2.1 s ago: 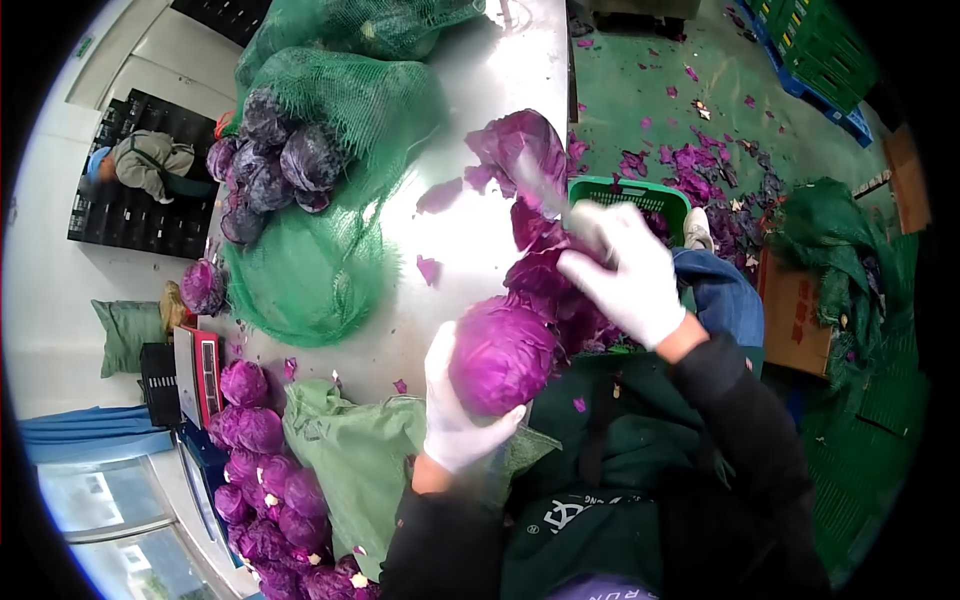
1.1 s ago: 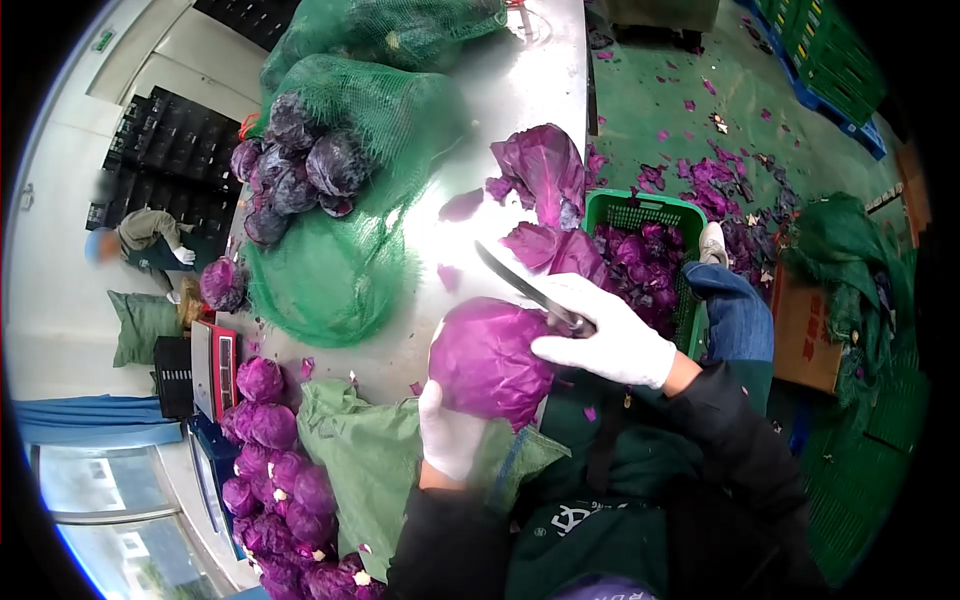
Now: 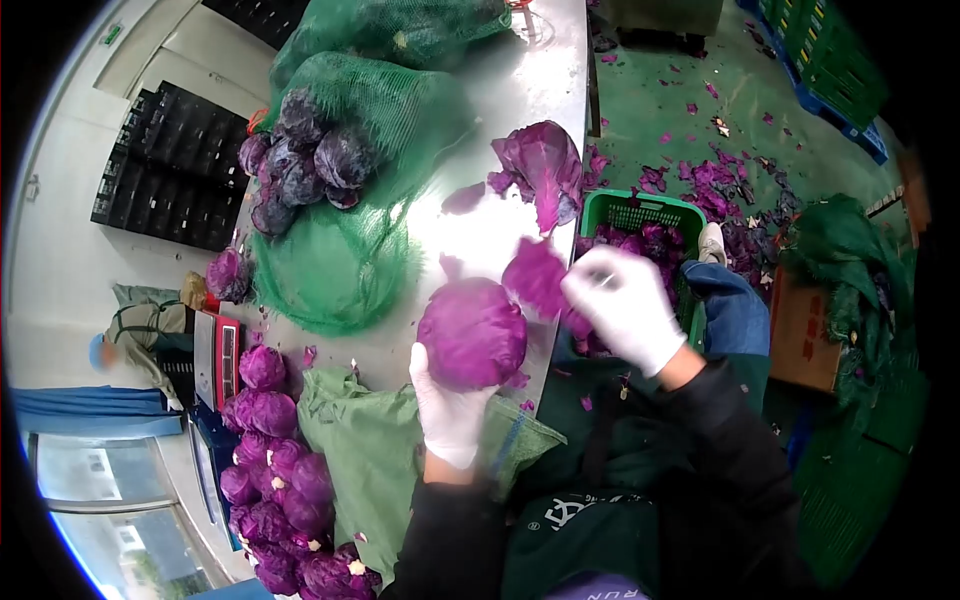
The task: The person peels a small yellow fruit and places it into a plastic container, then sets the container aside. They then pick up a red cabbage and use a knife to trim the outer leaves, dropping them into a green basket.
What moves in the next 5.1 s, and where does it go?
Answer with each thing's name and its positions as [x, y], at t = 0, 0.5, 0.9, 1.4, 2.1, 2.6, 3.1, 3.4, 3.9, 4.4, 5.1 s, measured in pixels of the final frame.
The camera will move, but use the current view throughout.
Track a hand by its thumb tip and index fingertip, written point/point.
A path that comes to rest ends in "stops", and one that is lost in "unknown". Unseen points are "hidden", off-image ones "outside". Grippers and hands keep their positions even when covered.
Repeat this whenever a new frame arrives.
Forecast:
bright purple trimmed cabbage: [471, 334] [434, 360] [304, 418] [229, 475] hidden hidden hidden hidden hidden hidden hidden
red cabbage with dark outer leaves: [302, 115] [302, 115] [302, 115] [302, 115] [302, 115] [297, 111] [351, 231] [488, 299] [514, 301] [534, 299] [506, 318]
small knife: hidden [562, 260] [543, 277] [528, 346] [536, 240] [550, 219] [559, 258] [585, 279] [584, 312] [584, 309] [574, 307]
left hand: [413, 345]/[449, 314] [424, 365]/[474, 340] [277, 455]/[298, 399] [237, 462]/[212, 474] [307, 173]/[275, 150] [313, 101]/[272, 103] [302, 251]/[319, 222] [458, 318]/[440, 273] [523, 325]/[465, 275] [552, 341]/[489, 274] [521, 357]/[464, 289]
right hand: [567, 283]/[573, 277] [560, 293]/[563, 278] [546, 318]/[545, 313] [551, 340]/[551, 336] [547, 254]/[545, 230] [545, 249]/[539, 225] [552, 276]/[554, 252] [581, 324]/[586, 290] [592, 337]/[596, 318] [591, 335]/[605, 324] [567, 323]/[571, 317]

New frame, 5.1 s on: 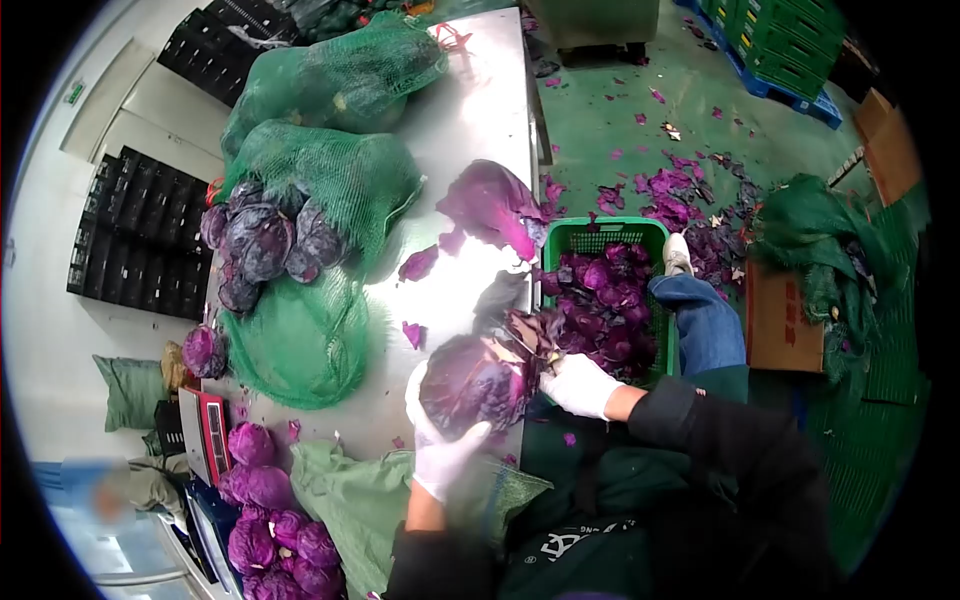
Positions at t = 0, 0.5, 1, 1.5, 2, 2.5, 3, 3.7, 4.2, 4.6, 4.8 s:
red cabbage with dark outer leaves: [473, 385] [471, 346] [479, 348] [487, 339] [476, 340] [444, 363] [436, 371] [431, 358] [438, 364] [429, 367] [436, 377]
small knife: [540, 360] [536, 335] [532, 308] [527, 279] [528, 304] [495, 351] [520, 285] [449, 359] [456, 353] [462, 349] [469, 351]
left hand: [491, 424]/[427, 364] [498, 380]/[443, 312] [520, 379]/[459, 312] [513, 383]/[459, 308] [505, 383]/[439, 313] [483, 400]/[413, 336] [476, 400]/[401, 344] [466, 387]/[402, 325] [472, 397]/[404, 334] [466, 404]/[386, 361] [453, 422]/[402, 354]
right hand: [535, 378]/[539, 369] [535, 339]/[522, 285] [523, 340]/[523, 321] [537, 303]/[525, 285] [520, 344]/[530, 300] [507, 377]/[502, 336] [533, 313]/[529, 307] [481, 367]/[453, 316] [493, 275]/[480, 254] [463, 395]/[466, 332] [474, 373]/[466, 341]

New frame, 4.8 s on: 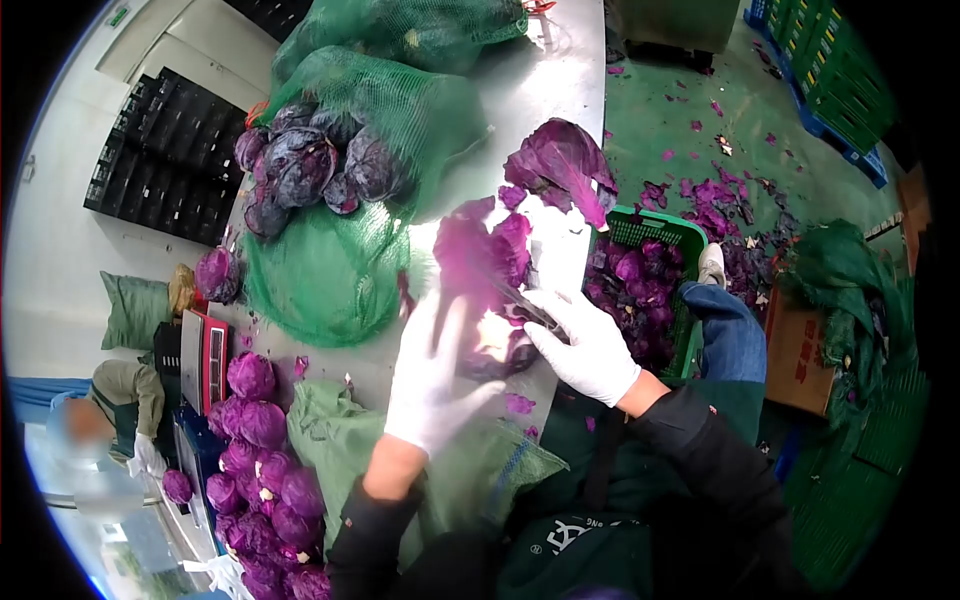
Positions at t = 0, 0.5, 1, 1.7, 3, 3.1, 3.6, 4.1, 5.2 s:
red cabbage with dark outer leaves: [483, 330] [480, 337] [483, 335] [487, 346] [485, 346] [487, 344] [474, 352] [469, 344] [481, 312]
small knife: [528, 307] [509, 307] [582, 238] [518, 315] [510, 315] [535, 270] [536, 312] [558, 353] [578, 289]
left hand: [491, 382]/[456, 298] [508, 384]/[443, 306] [508, 376]/[439, 309] [521, 376]/[448, 320] [527, 368]/[443, 324] [525, 375]/[442, 333] [506, 392]/[428, 343] [460, 363]/[429, 325] [470, 334]/[433, 296]
right hand: [530, 332]/[526, 296] [519, 332]/[514, 291] [579, 255]/[579, 233] [537, 339]/[528, 313] [528, 330]/[525, 297] [550, 299]/[548, 282] [521, 349]/[541, 296] [546, 373]/[558, 367] [576, 306]/[580, 293]

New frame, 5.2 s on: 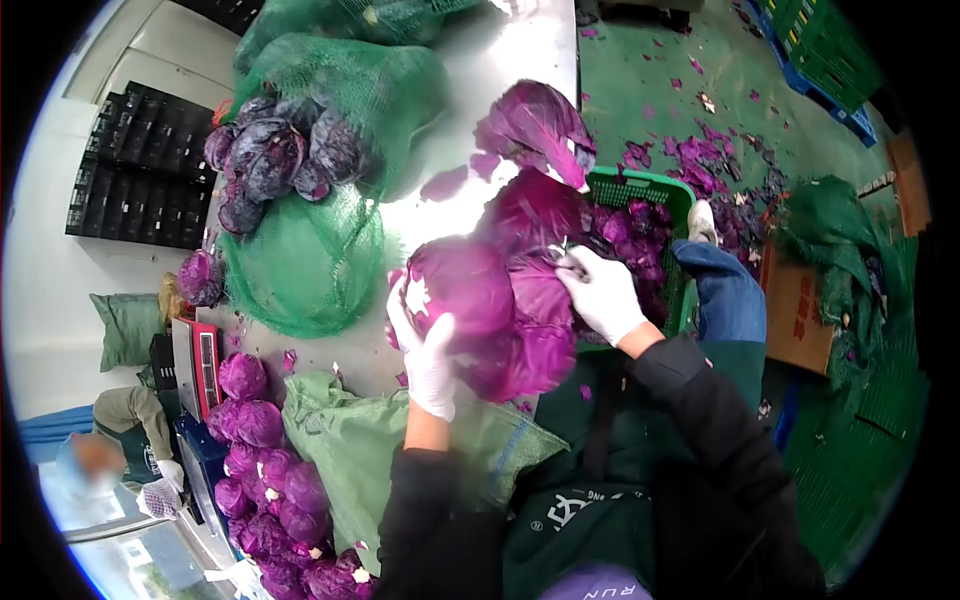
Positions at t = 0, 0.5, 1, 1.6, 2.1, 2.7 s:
red cabbage with dark outer leaves: [459, 288] [510, 256] [533, 265] [536, 278] [537, 304] [528, 311]
small knife: [561, 255] [572, 242] [559, 249] [544, 259] [591, 187] [522, 257]
left hand: [448, 313]/[408, 275] [511, 300]/[471, 214] [565, 302]/[499, 220] [580, 301]/[530, 243] [567, 347]/[495, 269] [567, 351]/[495, 271]
right hand: [560, 273]/[563, 259] [552, 262]/[557, 227] [626, 221]/[638, 180] [565, 288]/[568, 222] [600, 195]/[593, 192] [559, 299]/[552, 257]

